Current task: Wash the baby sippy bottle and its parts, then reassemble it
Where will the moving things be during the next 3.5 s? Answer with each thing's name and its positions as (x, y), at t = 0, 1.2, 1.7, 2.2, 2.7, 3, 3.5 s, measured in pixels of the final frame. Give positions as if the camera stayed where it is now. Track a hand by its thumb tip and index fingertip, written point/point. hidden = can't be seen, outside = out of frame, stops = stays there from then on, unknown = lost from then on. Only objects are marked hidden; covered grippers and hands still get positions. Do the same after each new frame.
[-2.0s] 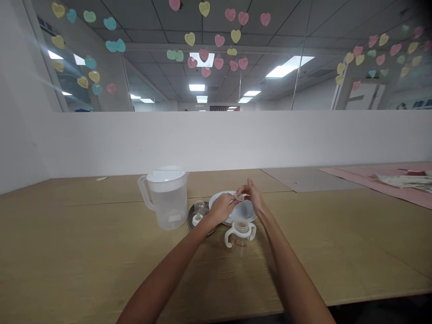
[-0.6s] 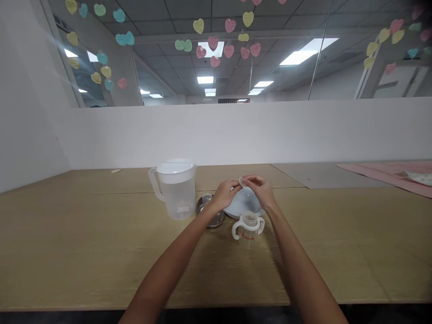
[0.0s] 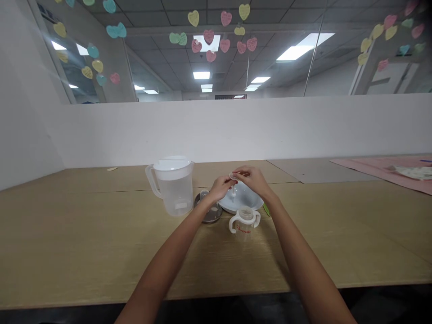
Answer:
clear silicone nipple with straw: (233, 177) (236, 182) (237, 182) (238, 184) (239, 186) (239, 186) (246, 182)
left hand: (236, 181)/(238, 184) (239, 186)/(242, 186) (239, 187)/(242, 189) (240, 188)/(242, 191) (239, 192)/(243, 194) (238, 193)/(242, 196) (242, 188)/(246, 190)
right hand: (234, 174)/(232, 174) (237, 177)/(235, 178) (238, 176)/(237, 179) (238, 177)/(237, 179) (237, 181)/(237, 184) (237, 181)/(237, 185) (251, 174)/(246, 175)

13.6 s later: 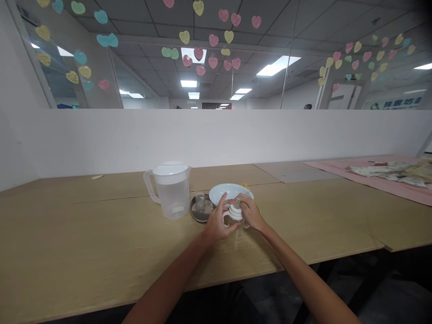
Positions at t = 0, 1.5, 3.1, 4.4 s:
left hand: (239, 225)/(226, 193) (242, 225)/(233, 214) (240, 223)/(231, 200) (215, 208)/(211, 193)
right hand: (240, 203)/(233, 207) (232, 205)/(230, 206) (243, 213)/(245, 199) (239, 217)/(239, 202)

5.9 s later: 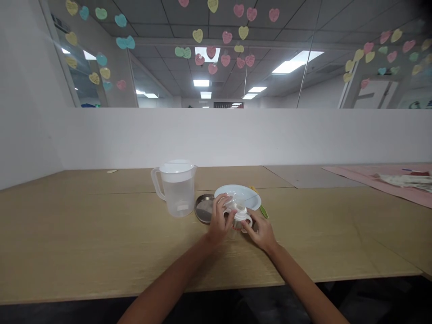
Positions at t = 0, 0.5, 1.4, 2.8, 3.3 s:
clear dome cap: (229, 202) (238, 208) (239, 207) (250, 200) (250, 199)
left hand: (232, 212)/(228, 198) (237, 217)/(235, 199) (241, 218)/(234, 200) (246, 225)/(237, 198) (245, 224)/(236, 197)
right hand: (244, 223)/(242, 210) (243, 224)/(242, 211) (247, 226)/(247, 209) (248, 206)/(254, 193) (248, 202)/(247, 191)

